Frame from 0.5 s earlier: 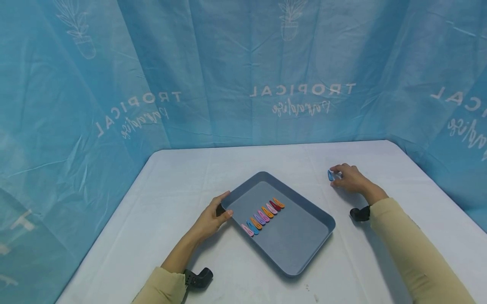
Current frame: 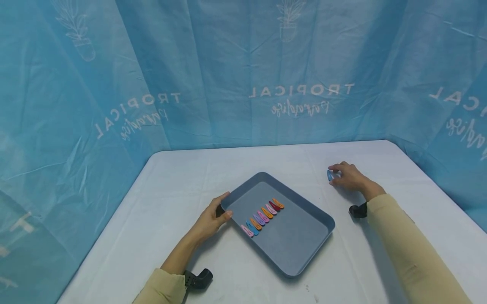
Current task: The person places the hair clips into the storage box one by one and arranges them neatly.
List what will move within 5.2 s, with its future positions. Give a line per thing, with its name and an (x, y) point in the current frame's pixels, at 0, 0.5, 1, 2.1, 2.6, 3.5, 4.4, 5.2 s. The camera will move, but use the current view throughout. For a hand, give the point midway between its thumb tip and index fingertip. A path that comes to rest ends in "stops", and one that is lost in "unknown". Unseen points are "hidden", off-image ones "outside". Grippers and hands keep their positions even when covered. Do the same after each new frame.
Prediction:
blue hair clip: (330, 176) (330, 176) (330, 177) (323, 173) (307, 174) (284, 186) (281, 195) (282, 199)
right hand: (323, 175) (322, 175) (322, 176) (315, 172) (299, 174) (277, 185) (274, 195) (274, 200)

